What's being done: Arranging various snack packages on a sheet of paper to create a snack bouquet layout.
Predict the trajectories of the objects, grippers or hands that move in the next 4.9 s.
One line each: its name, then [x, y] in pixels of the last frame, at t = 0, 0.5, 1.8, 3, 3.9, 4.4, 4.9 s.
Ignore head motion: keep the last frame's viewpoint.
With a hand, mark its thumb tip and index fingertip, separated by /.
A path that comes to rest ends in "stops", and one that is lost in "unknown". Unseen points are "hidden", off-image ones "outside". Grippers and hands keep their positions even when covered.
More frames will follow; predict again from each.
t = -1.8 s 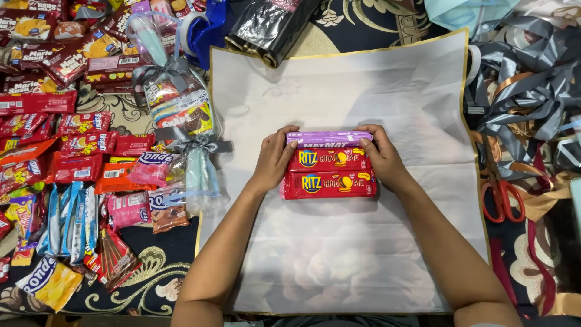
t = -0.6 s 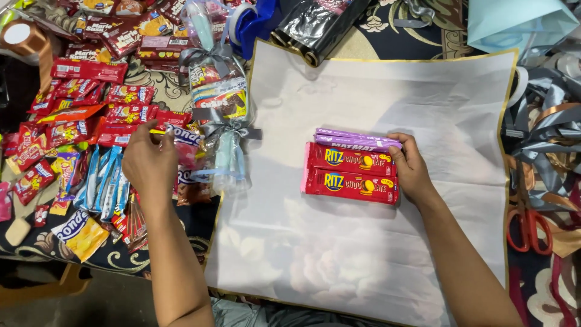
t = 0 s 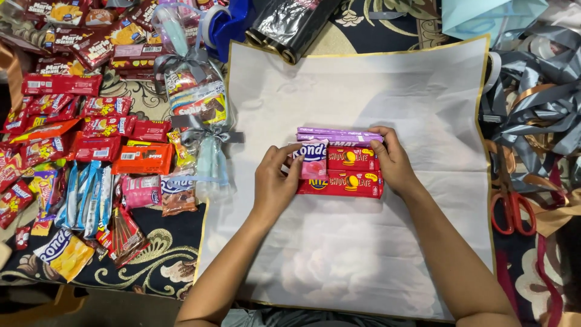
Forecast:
orange and yellow Snaps packet: [143, 159] [143, 159] [143, 159] [143, 159] [146, 158] [146, 133] [193, 144]
left hand: [302, 159]/[302, 147] [301, 190]/[316, 148] [322, 194]/[327, 168] [328, 186]/[332, 156] [153, 180]/[159, 147] [133, 136]/[133, 128] [165, 137]/[157, 121]

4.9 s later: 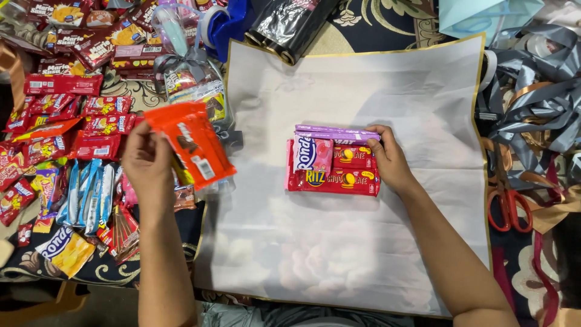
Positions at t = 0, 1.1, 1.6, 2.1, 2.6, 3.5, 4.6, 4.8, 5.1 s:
orange and yellow Snaps packet: [192, 144] [234, 163] [357, 172] [365, 170] [359, 171] [364, 169] stops
orange and yellow Snaps packet: [182, 171] [254, 181] [250, 185] stops
left hand: [164, 136]/[157, 121] [244, 158]/[227, 149] [357, 159]/[349, 141] [363, 169]/[359, 155] [357, 205]/[362, 175] [362, 172]/[375, 163] [376, 201]/[379, 175] stops

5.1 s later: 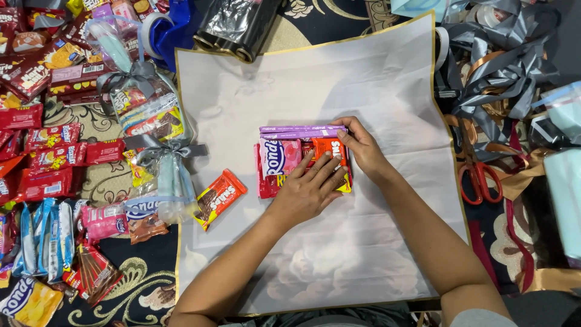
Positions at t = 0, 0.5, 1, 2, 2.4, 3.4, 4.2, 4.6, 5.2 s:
left hand: [345, 195]/[346, 168] [339, 197]/[341, 169] [339, 194]/[332, 167] [342, 193]/[335, 165] [341, 192]/[335, 167] [345, 207]/[336, 172] [340, 190]/[333, 176] [339, 190]/[333, 175] [326, 191]/[325, 177]

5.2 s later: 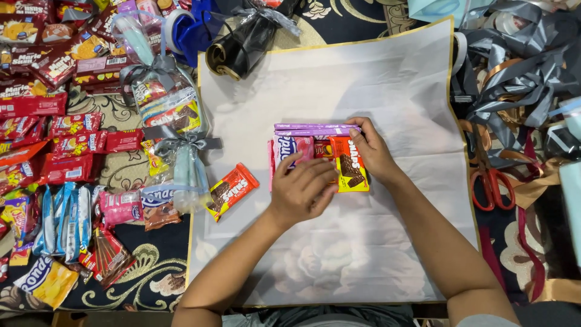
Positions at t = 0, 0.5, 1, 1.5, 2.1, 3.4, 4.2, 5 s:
orange and yellow Snaps packet: [231, 191] [231, 191] [231, 191] [231, 191] [231, 191] [233, 184] [134, 166] [148, 161]
left hand: [339, 188]/[338, 174] [298, 190]/[278, 132] [294, 173]/[275, 132] [296, 170]/[286, 133] [306, 182]/[310, 156] [253, 180]/[238, 159] [84, 160]/[90, 162] [168, 157]/[150, 147]

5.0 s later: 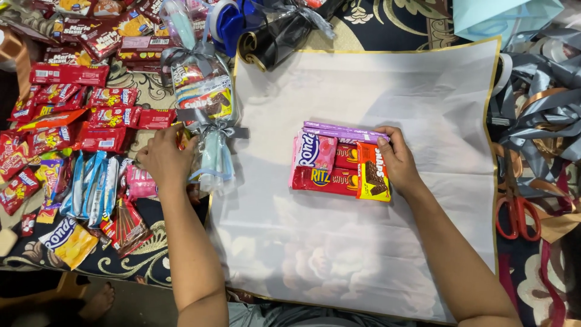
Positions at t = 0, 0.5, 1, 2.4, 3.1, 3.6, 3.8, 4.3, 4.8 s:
orange and yellow Snaps packet: [182, 141] [157, 142] [166, 165] [183, 150] stops
brown Ronde snack packet: hidden hidden hidden [183, 189] [171, 141] [321, 164] [342, 172] [268, 169] [261, 162]
left hand: [196, 141]/[181, 129] [168, 140]/[139, 122] [158, 143]/[131, 139] [192, 190]/[169, 186] [152, 143]/[119, 128] [332, 155]/[335, 139] [353, 165]/[359, 151] [273, 159]/[283, 147] [347, 177]/[306, 135]

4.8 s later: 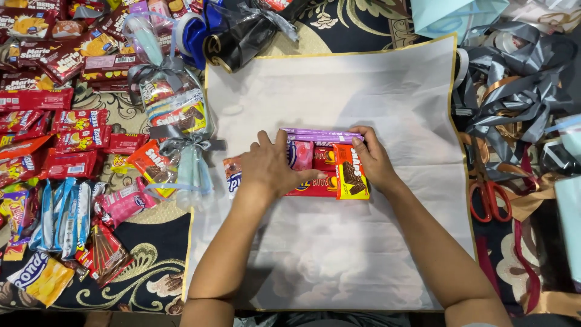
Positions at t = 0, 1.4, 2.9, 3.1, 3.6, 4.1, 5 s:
pink Ronde snack packet: [299, 155] [320, 158] [320, 158] [319, 158] [318, 158] [319, 160] [298, 160]
orange and yellow Snaps packet: [350, 172] [350, 172] [350, 172] [357, 175] [393, 156] stops
left hand: [324, 178]/[281, 141] [317, 181]/[328, 139] [327, 181]/[326, 136] [327, 181]/[326, 136] [323, 187]/[322, 131] [287, 136]/[294, 119] [264, 124]/[292, 121]
right hand: [350, 142]/[344, 134] [351, 142]/[345, 135] [360, 158]/[375, 149] [354, 166]/[366, 155] [398, 147]/[412, 140] [317, 185]/[316, 148] [296, 179]/[291, 150]

